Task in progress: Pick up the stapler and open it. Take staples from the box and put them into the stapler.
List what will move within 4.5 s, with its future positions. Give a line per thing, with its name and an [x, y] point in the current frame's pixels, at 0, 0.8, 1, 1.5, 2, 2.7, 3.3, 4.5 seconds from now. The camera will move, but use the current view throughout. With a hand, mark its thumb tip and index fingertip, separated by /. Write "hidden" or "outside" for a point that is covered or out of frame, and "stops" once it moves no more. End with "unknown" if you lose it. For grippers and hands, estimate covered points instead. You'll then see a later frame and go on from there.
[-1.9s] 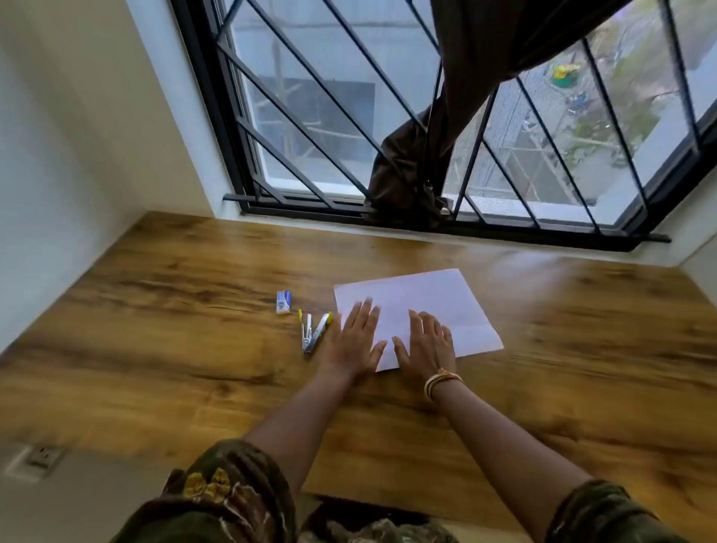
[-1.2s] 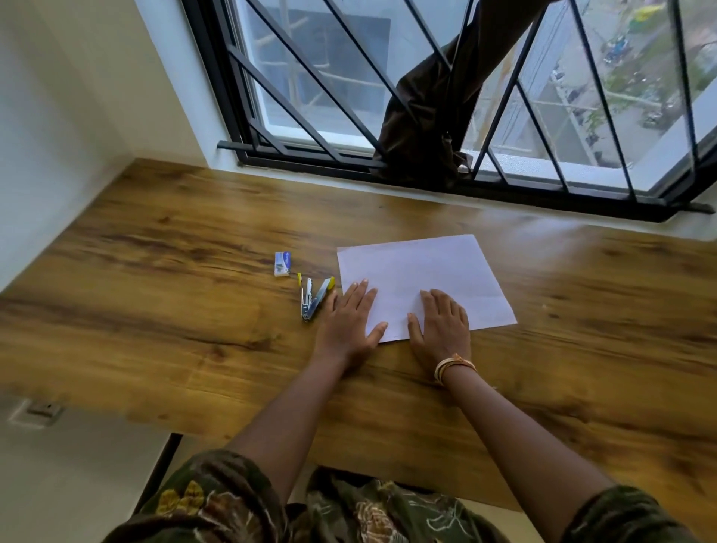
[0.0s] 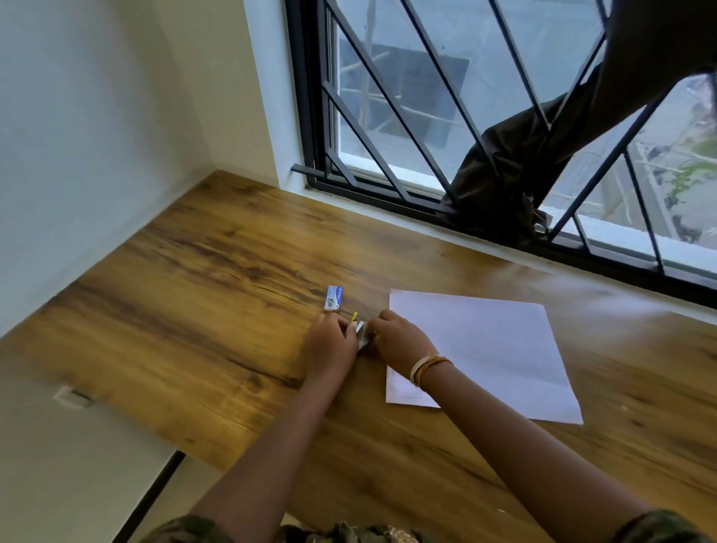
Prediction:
yellow and metal stapler: [360, 333] [362, 338] [365, 342] [365, 348] [366, 349] [367, 351] [364, 353] [361, 353]
left hand: [351, 320]/[346, 325] [351, 303]/[367, 310] [351, 305]/[366, 310] [355, 309]/[368, 310] [356, 309]/[373, 315] [358, 311]/[373, 321] [367, 312]/[376, 317] [362, 311]/[373, 314]
right hand: [374, 338]/[368, 331] [380, 369]/[374, 355] [380, 389]/[371, 366] [377, 319]/[369, 301] [374, 320]/[365, 304] [379, 326]/[368, 321] [387, 352]/[373, 343] [387, 339]/[376, 309]

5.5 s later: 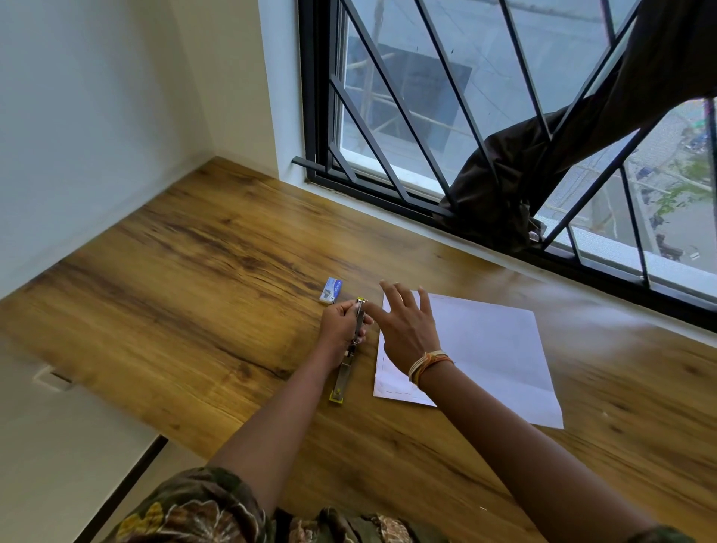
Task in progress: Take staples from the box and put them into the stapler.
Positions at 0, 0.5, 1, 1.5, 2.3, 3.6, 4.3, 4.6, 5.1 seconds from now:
yellow and metal stapler: [352, 349] [352, 349] [351, 347] [349, 350] [349, 349] [353, 350] [355, 353] [370, 349] [371, 348]
left hand: [356, 307]/[368, 312] [357, 306]/[368, 309] [360, 307]/[372, 314] [361, 307]/[373, 314] [363, 309]/[375, 313] [356, 306]/[367, 310] [361, 309]/[369, 308] [335, 301]/[339, 305] [343, 293]/[323, 292]
right hand: [394, 321]/[370, 305] [391, 341]/[367, 318] [365, 315]/[362, 318] [362, 321]/[367, 321] [360, 326]/[369, 331] [383, 280]/[378, 278] [362, 344]/[356, 336] [373, 334]/[368, 329] [376, 336]/[370, 313]

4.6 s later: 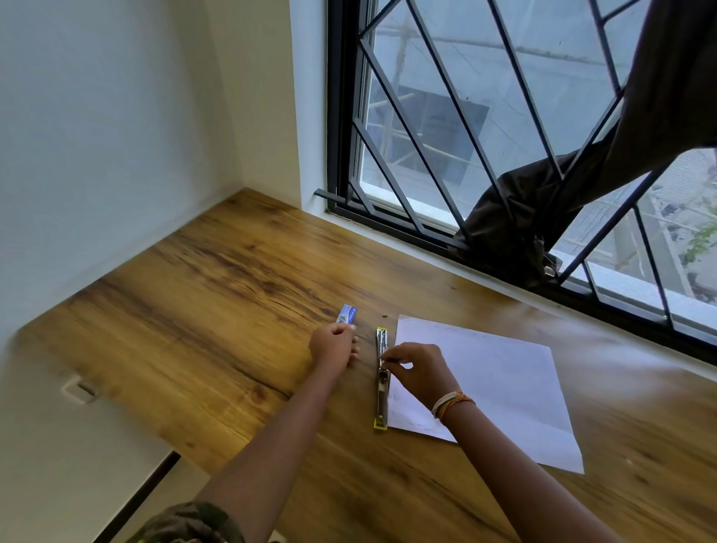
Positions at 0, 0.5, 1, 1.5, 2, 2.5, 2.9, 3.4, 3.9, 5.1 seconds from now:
blue and white staple box: [347, 316] [349, 312] [371, 308] [374, 313] [371, 317] [368, 321] [367, 314] [359, 313] stops
left hand: [349, 328]/[354, 332] [358, 320]/[338, 318] [375, 317]/[366, 319] [368, 301]/[387, 323] [366, 307]/[394, 318] [364, 307]/[386, 324] [360, 301]/[385, 314] [351, 298]/[375, 310] stops
right hand: [386, 363]/[381, 357] [389, 364]/[383, 341] [377, 342]/[388, 303] [367, 326]/[378, 292] [375, 319]/[380, 292] [382, 307]/[375, 292] [382, 301]/[376, 290] [363, 334]/[365, 325] [361, 351]/[361, 344] [355, 341]/[358, 332]

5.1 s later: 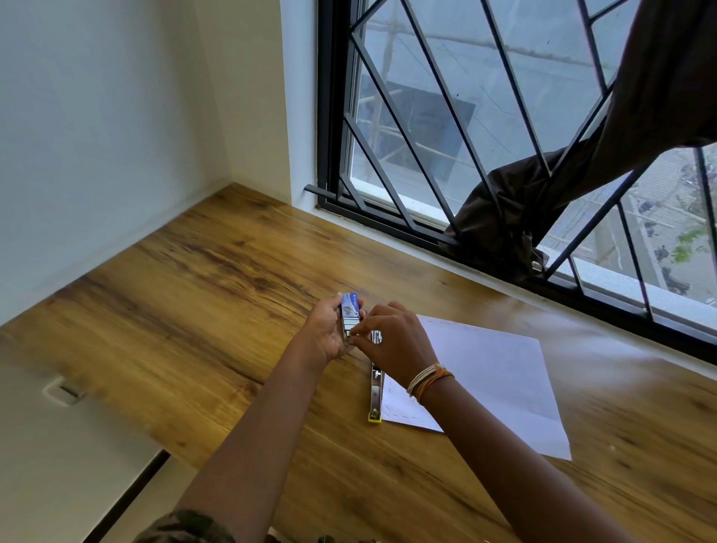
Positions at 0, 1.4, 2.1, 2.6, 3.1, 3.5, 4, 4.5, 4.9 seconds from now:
blue and white staple box: [350, 309] [347, 310] [348, 307] [348, 309] [351, 309] [353, 311] [355, 310] [356, 310] [364, 310]
left hand: [340, 295]/[364, 304] [340, 295]/[364, 305] [339, 294]/[361, 302] [339, 296]/[365, 303] [341, 296]/[366, 304] [344, 296]/[368, 304] [347, 296]/[371, 307] [349, 299]/[374, 310] [356, 297]/[380, 311]
right hand: [349, 337]/[352, 327] [362, 316]/[360, 320] [365, 342]/[360, 326] [357, 335]/[359, 330] [358, 328]/[360, 317] [360, 330]/[362, 328] [360, 322]/[363, 325] [355, 324]/[369, 314] [358, 326]/[368, 294]

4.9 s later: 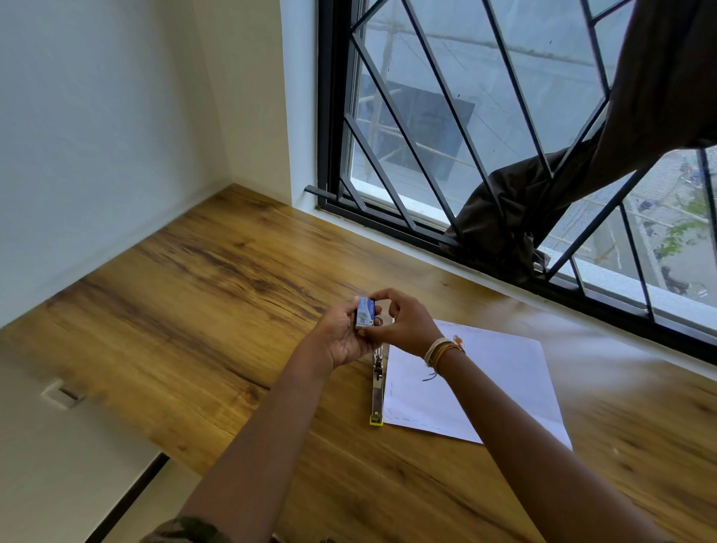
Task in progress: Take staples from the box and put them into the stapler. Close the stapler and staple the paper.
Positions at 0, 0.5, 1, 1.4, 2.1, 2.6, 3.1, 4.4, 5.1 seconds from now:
blue and white staple box: [365, 312] [368, 307] [348, 310] [345, 312] stops
left hand: [357, 300]/[381, 313] [363, 305]/[371, 313] [344, 312]/[341, 312] [344, 312]/[338, 313] [338, 314]/[341, 323] [352, 331]/[352, 335] [362, 339]/[366, 345] [372, 336]/[383, 348] [373, 337]/[383, 348]
right hand: [359, 328]/[370, 296] [360, 319]/[371, 291] [390, 307]/[395, 288] [407, 321]/[402, 310] [405, 341]/[395, 338] [388, 362]/[383, 347] [379, 353]/[378, 348] [405, 360]/[394, 347] [397, 350]/[395, 343]

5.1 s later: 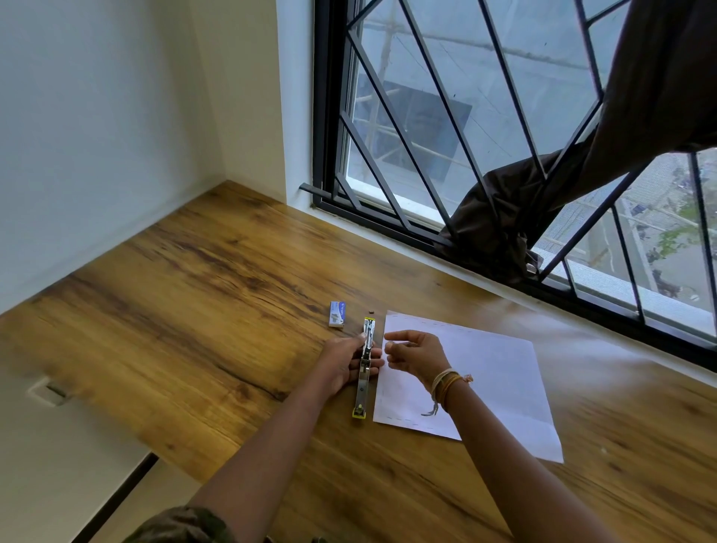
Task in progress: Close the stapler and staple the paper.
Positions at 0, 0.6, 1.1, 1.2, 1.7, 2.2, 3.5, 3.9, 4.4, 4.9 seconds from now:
short silver strip of staples: [389, 346] [378, 350] [385, 347] [385, 347] [382, 347] [381, 344] [369, 334] [370, 333] [371, 332] hidden
right hand: [389, 349]/[387, 342] [389, 356]/[377, 349] [388, 352]/[382, 343] [388, 351]/[381, 343] [378, 352]/[379, 342] [373, 346]/[378, 336] [369, 340]/[368, 334] [369, 342]/[372, 344] [364, 342]/[373, 342] [384, 333]/[378, 326]

